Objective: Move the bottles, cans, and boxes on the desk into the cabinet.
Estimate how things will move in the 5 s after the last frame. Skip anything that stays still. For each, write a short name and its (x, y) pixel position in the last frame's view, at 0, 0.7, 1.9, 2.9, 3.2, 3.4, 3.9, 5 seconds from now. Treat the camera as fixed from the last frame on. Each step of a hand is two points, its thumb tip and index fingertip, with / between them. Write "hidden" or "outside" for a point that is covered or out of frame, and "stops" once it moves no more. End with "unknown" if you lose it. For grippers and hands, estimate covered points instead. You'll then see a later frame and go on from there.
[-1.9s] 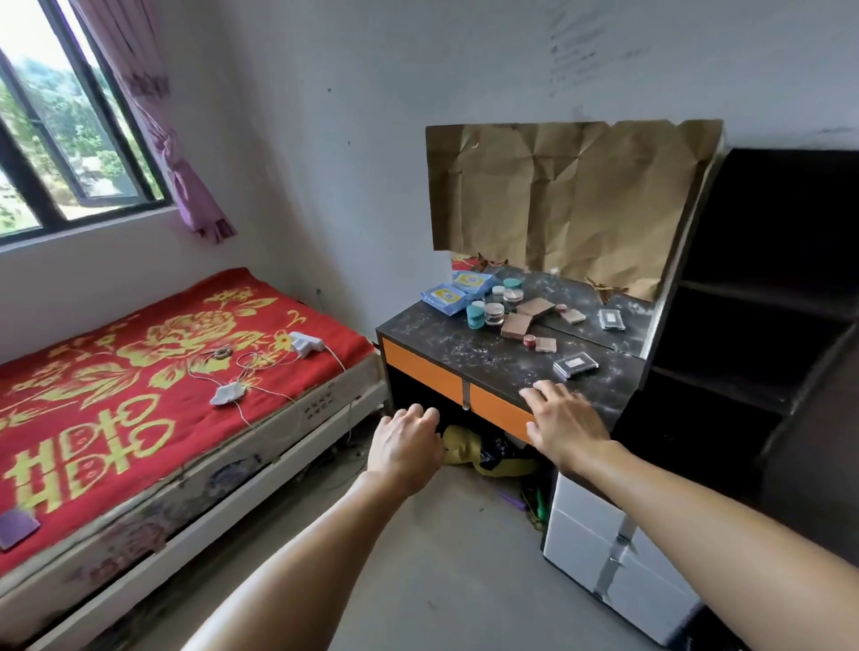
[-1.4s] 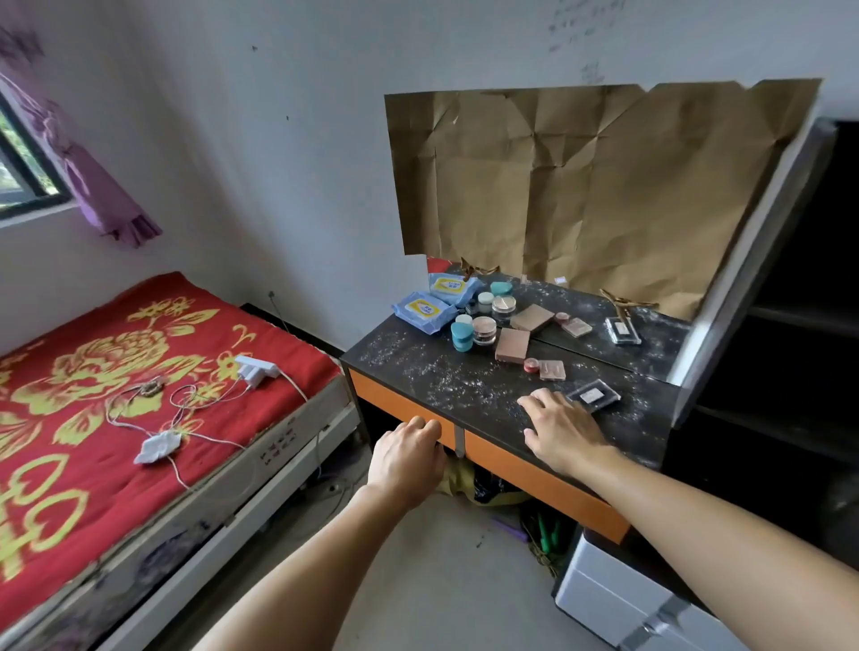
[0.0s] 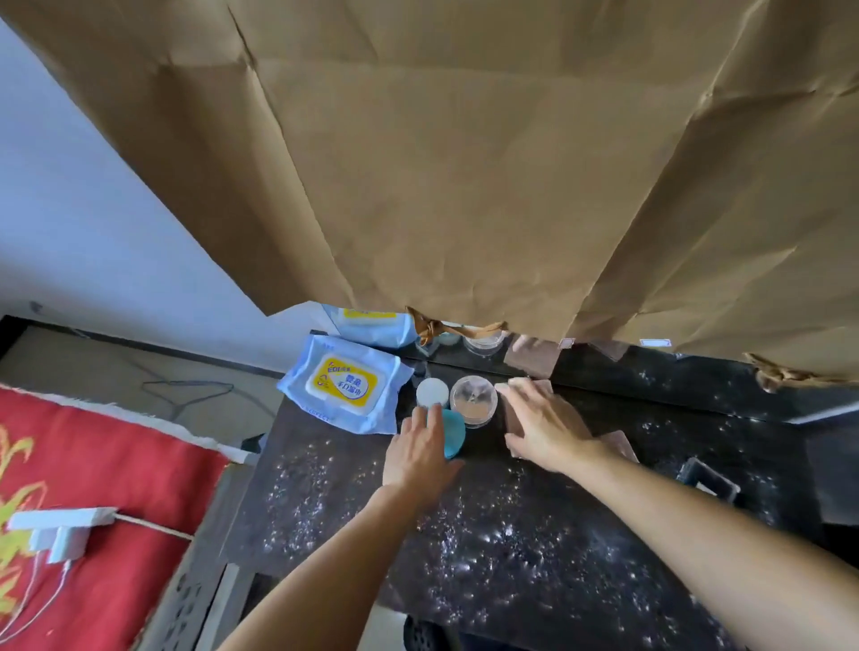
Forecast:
blue round jar: (448, 432) (426, 466) outside outside outside outside outside outside
clear round powder jar: (472, 400) (478, 413) outside outside outside outside outside outside
left hand: (461, 458)/(436, 404) (433, 493)/(415, 442) outside outside outside outside outside (784, 641)/(771, 611)
right hand: (507, 434)/(497, 386) (483, 441)/(473, 393) outside outside outside outside outside outside

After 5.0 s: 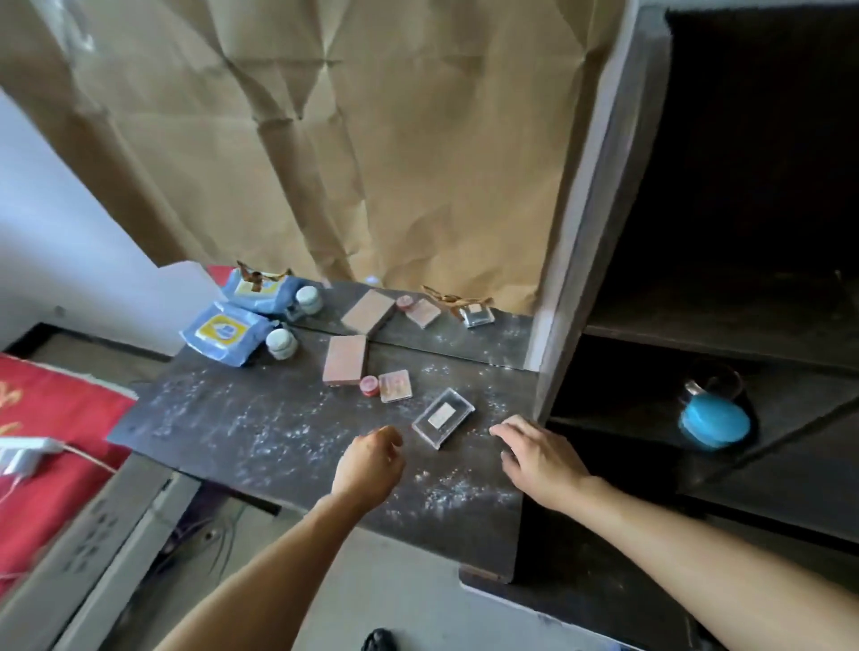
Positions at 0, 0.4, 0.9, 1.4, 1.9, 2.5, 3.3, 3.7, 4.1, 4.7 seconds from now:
small white-lidded jar: (282, 344) (282, 344) (282, 344) (275, 343) (299, 371) (317, 420) (522, 616) (629, 486) (624, 390) (636, 380)
tiny clear glass bottle: hidden (269, 326) (269, 326) hidden hidden hidden (453, 506) (537, 460) (541, 436) (585, 432)
left hand: (394, 453)/(402, 443) (244, 445)/(254, 437) (223, 381)/(231, 377) (217, 340)/(224, 335) (268, 335)/(283, 326) (287, 372)/(310, 358) (445, 503)/(478, 498) (524, 452)/(556, 449) (526, 438)/(553, 422) (580, 435)/(589, 420)
right hand: (504, 451)/(492, 429) (350, 417)/(347, 393) (309, 362)/(314, 349) (262, 347)/(272, 317) (282, 381)/(295, 356) (296, 432)/(316, 407) (493, 614)/(537, 589) (603, 488)/(641, 463) (602, 401)/(623, 372) (636, 411)/(630, 367)

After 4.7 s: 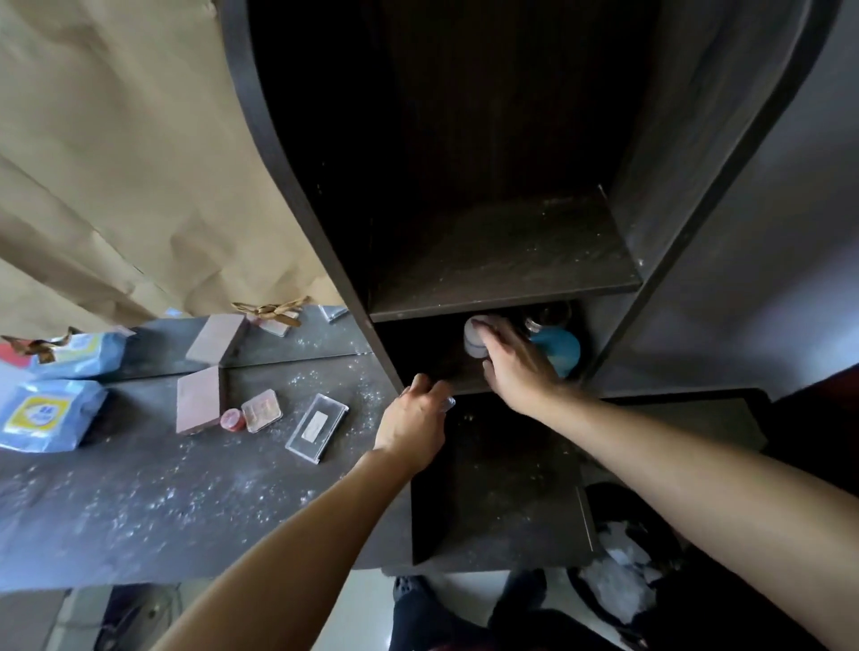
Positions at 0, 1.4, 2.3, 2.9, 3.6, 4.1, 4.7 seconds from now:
tiny clear glass bottle: (447, 403) (482, 360) stops
flat pink box: (199, 399) (199, 399) (199, 399) (205, 387) (164, 389) (303, 404) (468, 255)
small round red pot: (232, 420) (232, 420) (231, 420) (280, 426) (276, 439) (441, 481) (589, 414)
left hand: (438, 409)/(447, 390) (265, 488)/(275, 472) (99, 500)/(110, 488) (227, 393)/(187, 378) (166, 418)/(167, 370) (301, 462)/(308, 377) (491, 293)/(462, 243)
right hand: (489, 365)/(475, 323) (371, 449)/(366, 433) (220, 427)/(223, 414) (265, 442)/(271, 417) (257, 455)/(270, 437) (421, 498)/(440, 470) (564, 430)/(584, 396)

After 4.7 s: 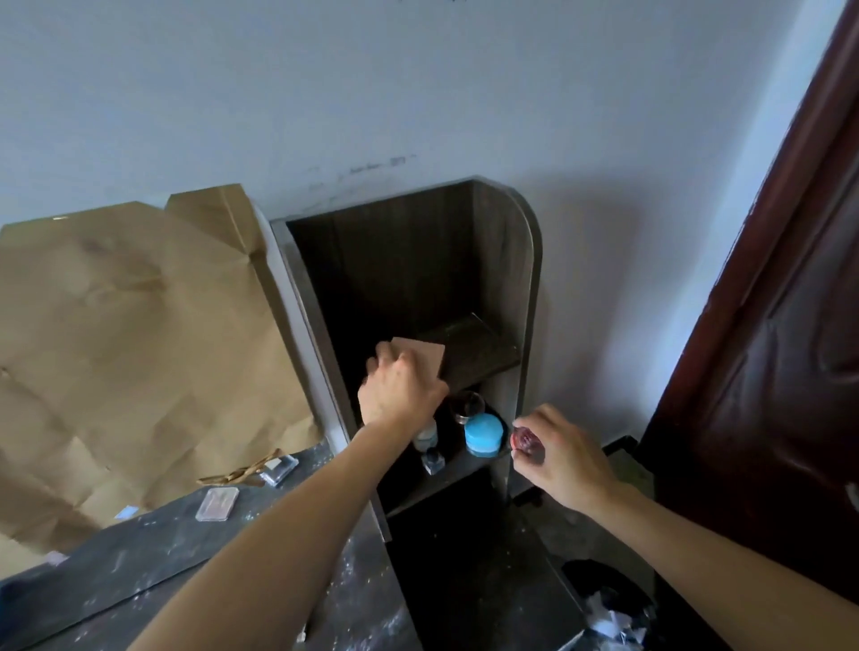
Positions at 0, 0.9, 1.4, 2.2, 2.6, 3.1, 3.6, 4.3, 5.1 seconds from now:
flat pink box: (416, 365) (376, 365) stops
small round red pot: (525, 442) (416, 341) (399, 343) stops
small square pink makeup case: (222, 603) (222, 603) (222, 603) (222, 603) (222, 603) (222, 602) (215, 615) (364, 536) (443, 362)
clear rectangular case with white label: (294, 587) (294, 587) (294, 587) (294, 587) (294, 587) (295, 595) (294, 584) (448, 536) (522, 357)
left hand: (441, 382)/(411, 359) (399, 403)/(399, 390) (403, 440)/(398, 416) outside outside (218, 619)/(203, 591) (223, 633)/(209, 588) (369, 556)/(356, 499) (451, 383)/(435, 354)
right hand: (515, 458)/(517, 431) (413, 353)/(414, 333) (414, 351)/(405, 341) (325, 640)/(314, 613) (317, 588)/(262, 579) (312, 598)/(286, 570) (294, 590)/(311, 571) (437, 533)/(471, 531) (518, 344)/(525, 346)

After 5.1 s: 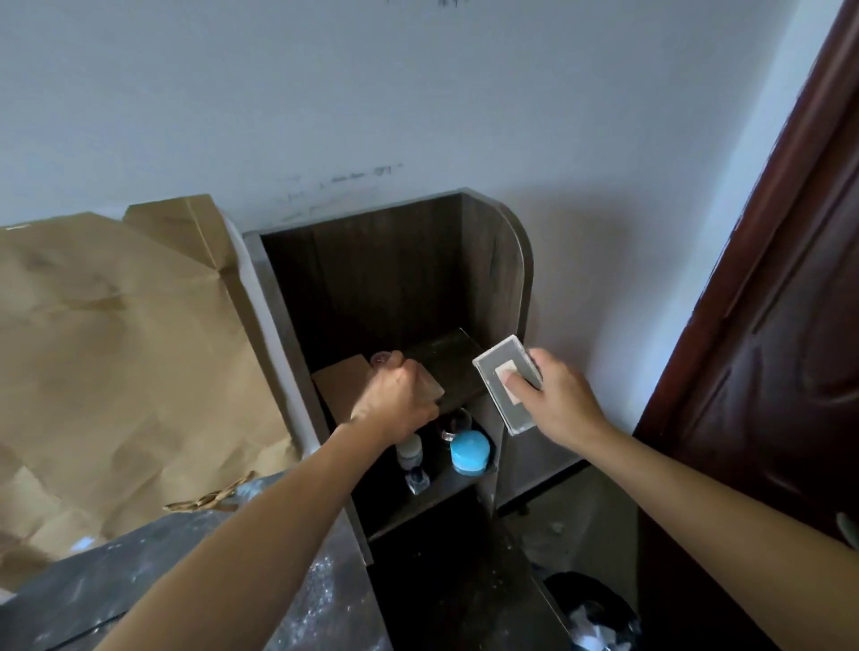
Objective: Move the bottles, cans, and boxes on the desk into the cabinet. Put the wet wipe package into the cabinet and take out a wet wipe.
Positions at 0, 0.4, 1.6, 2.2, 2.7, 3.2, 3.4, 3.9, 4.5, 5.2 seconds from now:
clear rectangular case with white label: (510, 383) (450, 357) (456, 347) stops
left hand: (435, 406)/(419, 375) (415, 400)/(409, 379) (353, 584)/(349, 567) outside outside outside outside outside outside outside
right hand: (506, 369)/(513, 370) (443, 340)/(455, 329) (427, 485)/(414, 459) outside outside outside outside outside outside outside

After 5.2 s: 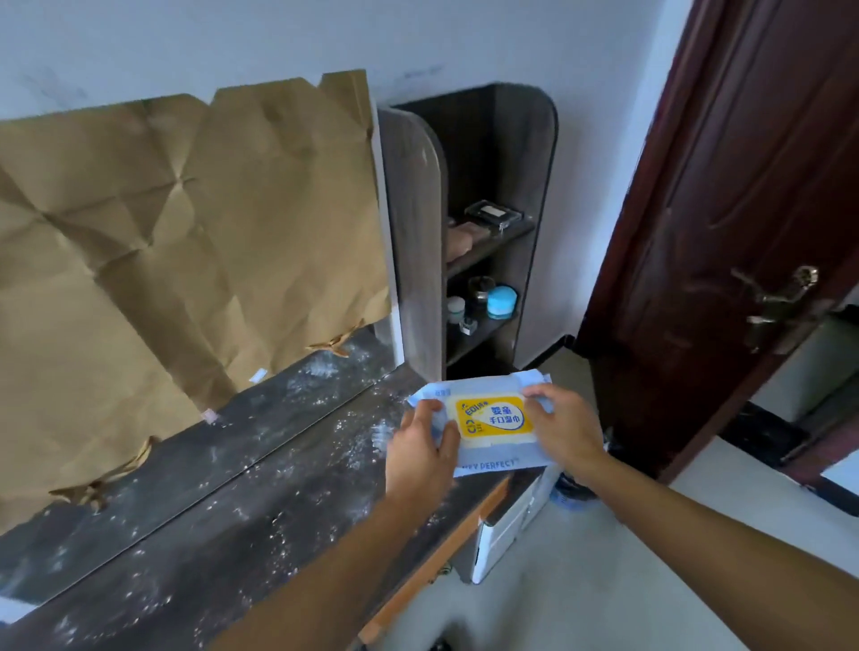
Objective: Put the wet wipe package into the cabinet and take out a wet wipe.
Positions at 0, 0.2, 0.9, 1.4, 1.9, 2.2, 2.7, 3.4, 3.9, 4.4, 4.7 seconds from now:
blue wet wipe package: (489, 421) (521, 355) (495, 210) (466, 216) stops
left hand: (450, 418)/(442, 405) (490, 348)/(478, 336) (499, 221)/(476, 201) (488, 222)/(465, 219) (479, 243)/(458, 226) (486, 219)/(466, 222) (469, 208)/(460, 221) (461, 213)/(459, 219) stops
right hand: (526, 399)/(520, 394) (558, 333)/(551, 328) (522, 192)/(517, 190) (488, 193)/(484, 189) (482, 175)/(476, 187) (470, 162)/(481, 163) (478, 180)/(471, 182) (478, 205)/(476, 209) stops

